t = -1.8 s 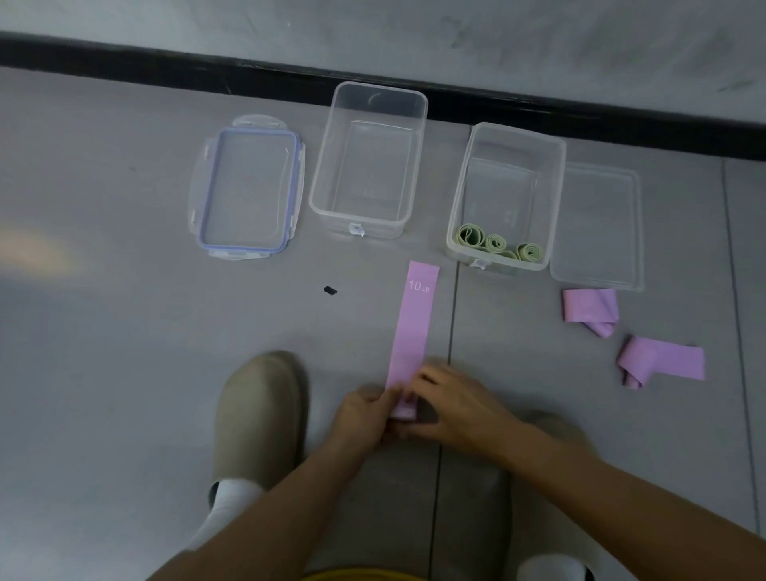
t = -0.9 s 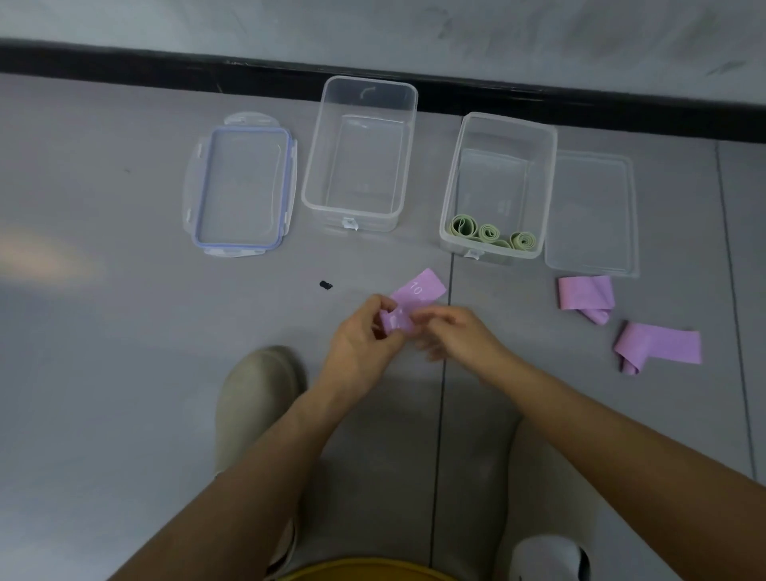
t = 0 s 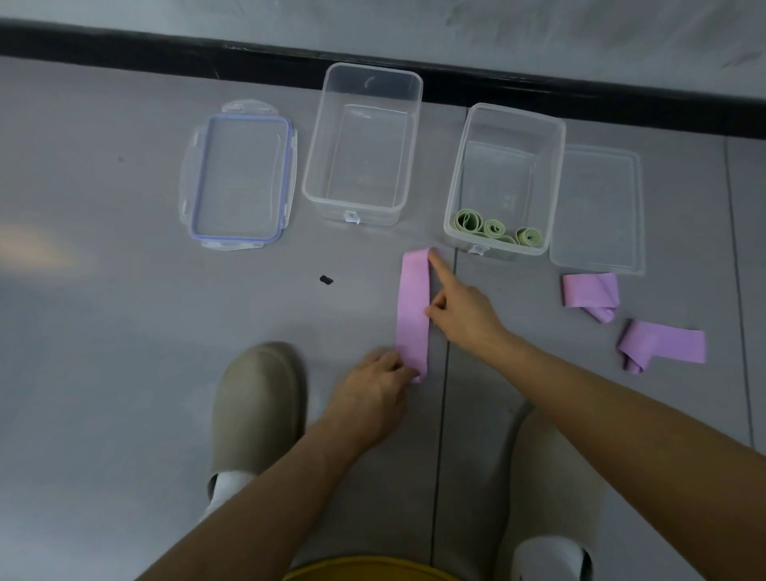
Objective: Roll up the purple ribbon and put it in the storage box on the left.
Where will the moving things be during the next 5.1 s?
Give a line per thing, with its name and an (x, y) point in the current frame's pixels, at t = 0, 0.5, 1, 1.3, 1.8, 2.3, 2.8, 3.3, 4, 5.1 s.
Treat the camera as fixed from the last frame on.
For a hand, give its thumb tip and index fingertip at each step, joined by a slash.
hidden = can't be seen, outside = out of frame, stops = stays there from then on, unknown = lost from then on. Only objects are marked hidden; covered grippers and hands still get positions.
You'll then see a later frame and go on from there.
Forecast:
purple ribbon: (413, 315) (416, 310) (423, 337) (423, 331) (415, 310) (417, 312) (419, 316) (418, 315) stops
left hand: (408, 391)/(417, 378) (412, 377)/(413, 376) (417, 423)/(421, 420) (423, 411)/(429, 407) (407, 395)/(422, 384) (419, 388)/(414, 384) (410, 401)/(403, 394) (405, 403)/(400, 396) (404, 404)/(398, 394) (403, 383)/(398, 380)
right hand: (429, 309)/(430, 248) (427, 308)/(420, 284) (435, 360)/(424, 342) (427, 296)/(414, 276) (423, 253)/(406, 241) (432, 382)/(427, 375) (424, 399)/(427, 387) (417, 396)/(425, 395) (415, 391)/(426, 391) (417, 381)/(426, 382)

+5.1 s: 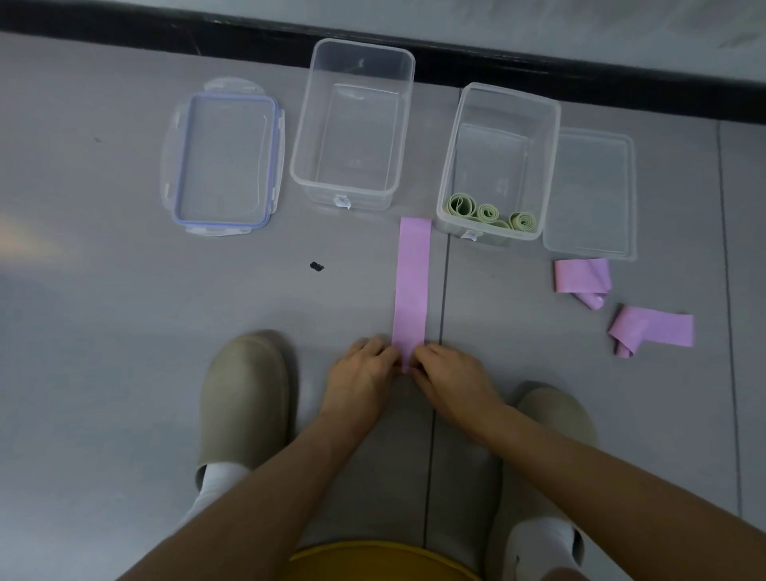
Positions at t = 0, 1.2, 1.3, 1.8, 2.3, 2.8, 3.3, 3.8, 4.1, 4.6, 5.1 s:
purple ribbon: (412, 296) (412, 289) (412, 289) (412, 286) (412, 282) (413, 278) (413, 277) (414, 271) (415, 268) (416, 263) (413, 271)
left hand: (395, 370)/(391, 367) (398, 357)/(387, 359) (399, 358)/(386, 356) (403, 350)/(392, 349) (402, 335)/(392, 335) (394, 326)/(389, 327) (403, 330)/(393, 330) (396, 311)/(394, 313) (395, 314)/(393, 310) (400, 302)/(393, 300) (400, 310)/(397, 306)
right hand: (410, 368)/(419, 369) (414, 357)/(421, 353) (413, 357)/(416, 354) (408, 348)/(415, 348) (411, 340)/(416, 339) (414, 331)/(416, 332) (412, 331)/(420, 327) (417, 325)/(422, 317) (418, 314)/(421, 311) (415, 305)/(418, 299) (418, 311)/(418, 305)

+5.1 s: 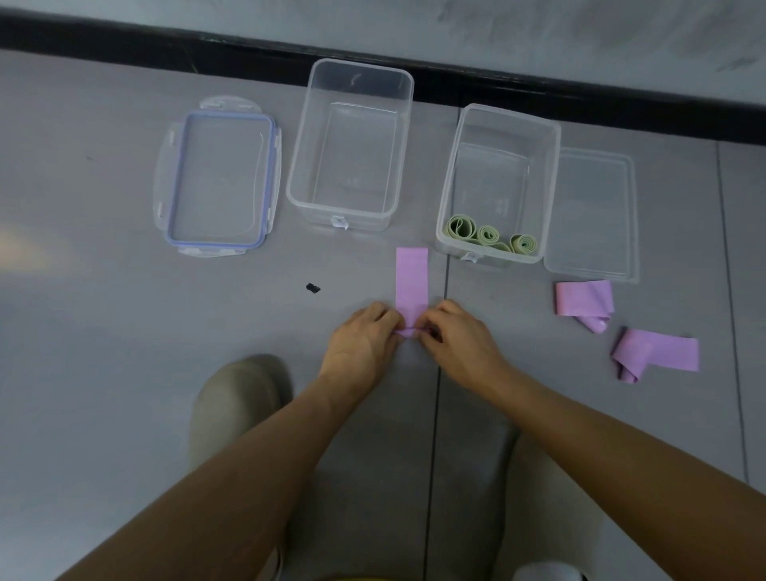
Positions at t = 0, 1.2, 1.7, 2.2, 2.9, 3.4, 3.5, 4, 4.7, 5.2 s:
purple ribbon: (412, 294) (416, 298) (416, 294) (418, 300) (416, 304) (417, 304) (417, 304) (416, 308) (417, 302) (415, 183)
left hand: (399, 333)/(395, 329) (407, 332)/(401, 324) (406, 321)/(399, 318) (397, 320)/(399, 314) (399, 317)/(396, 314) (404, 323)/(400, 308) (402, 316)/(399, 307) (409, 315)/(404, 305) (400, 298)/(410, 290) (410, 185)/(404, 183)
right hand: (416, 334)/(417, 328) (419, 333)/(421, 323) (425, 321)/(423, 314) (418, 328)/(419, 312) (423, 324)/(425, 315) (421, 314)/(425, 311) (420, 314)/(426, 310) (423, 310)/(423, 305) (418, 307)/(423, 301) (409, 181)/(417, 176)

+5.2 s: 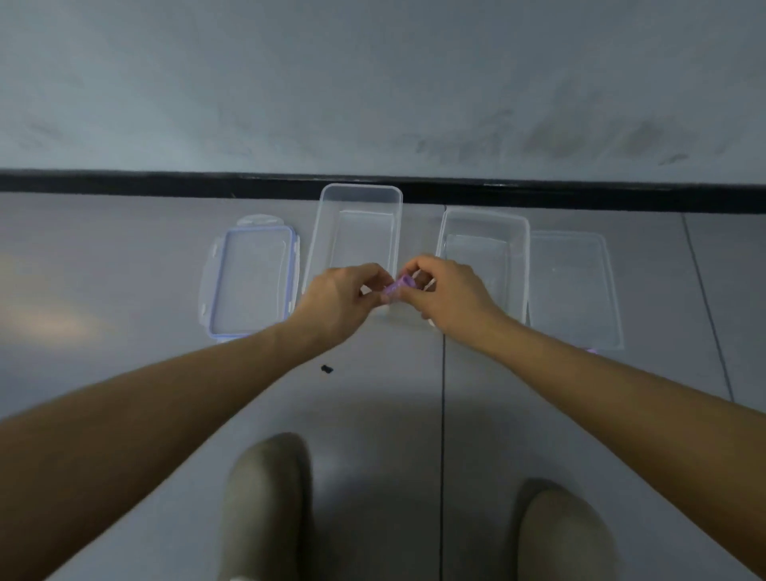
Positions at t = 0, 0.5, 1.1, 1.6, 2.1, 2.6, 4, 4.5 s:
purple ribbon: (399, 287) (339, 253) (338, 298) (340, 313) (348, 313) (343, 314) (350, 315) (339, 318)
clear plastic storage box: (354, 246) (354, 246) (369, 254) (376, 257) (375, 258) (376, 260) stops
left hand: (394, 290)/(391, 286) (329, 268)/(323, 243) (324, 301)/(320, 271) (323, 304)/(322, 275) (336, 315)/(337, 298) (343, 320)/(338, 288) (344, 330)/(342, 296) (338, 324)/(335, 289)
right hand: (392, 288)/(400, 282) (333, 252)/(338, 251) (340, 298)/(339, 295) (341, 308)/(338, 306) (354, 306)/(348, 299) (336, 303)/(344, 302) (356, 314)/(355, 315) (332, 308)/(341, 311)

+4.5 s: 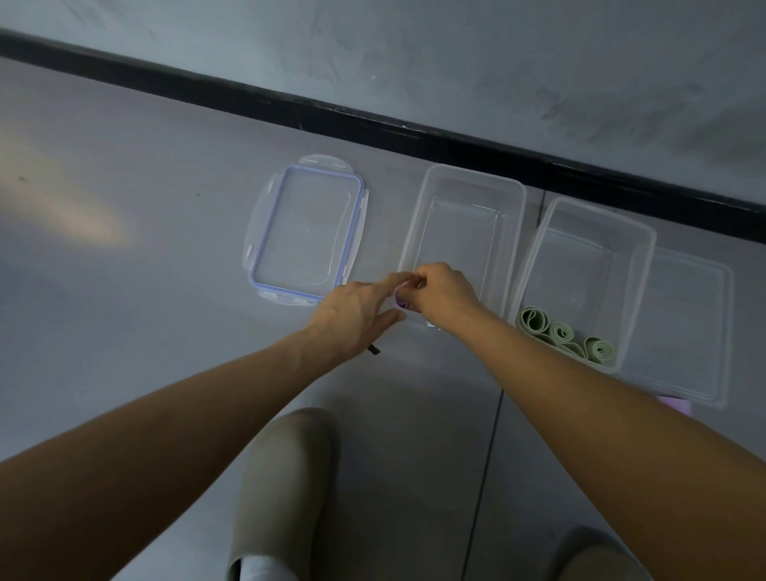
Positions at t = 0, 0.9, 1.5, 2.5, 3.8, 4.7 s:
purple ribbon: (403, 300) (415, 287) (406, 279) (417, 274) (415, 286) (402, 299)
left hand: (403, 308)/(408, 267) (406, 321)/(408, 292) (397, 312)/(408, 276) (403, 270)/(404, 258) (411, 285)/(413, 276) (410, 317)/(403, 281)
right hand: (398, 286)/(407, 292) (439, 297)/(427, 293) (400, 282)/(401, 278) (409, 286)/(414, 271) (411, 292)/(415, 277) (419, 297)/(412, 288)

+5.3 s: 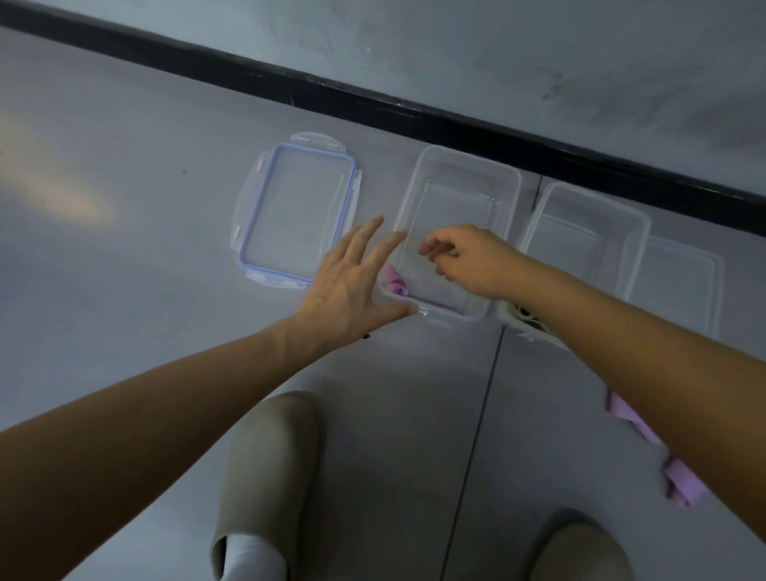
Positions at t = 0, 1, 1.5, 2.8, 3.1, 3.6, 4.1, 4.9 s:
purple ribbon: (685, 482) (741, 491) (663, 495) (454, 399) (450, 407) (444, 428) (445, 427) (441, 436)
left hand: (413, 306)/(400, 230) (689, 491)/(674, 446) (623, 456)/(632, 441) (429, 435)/(439, 416) (430, 479)/(428, 472) (432, 532)/(417, 513) (431, 519)/(415, 509) (417, 551)/(411, 548)
right hand: (440, 255)/(418, 250) (693, 485)/(705, 468) (653, 472)/(674, 497) (452, 480)/(447, 460) (439, 493)/(444, 489) (432, 529)/(442, 512) (429, 519)/(446, 522) (426, 547)/(434, 539)

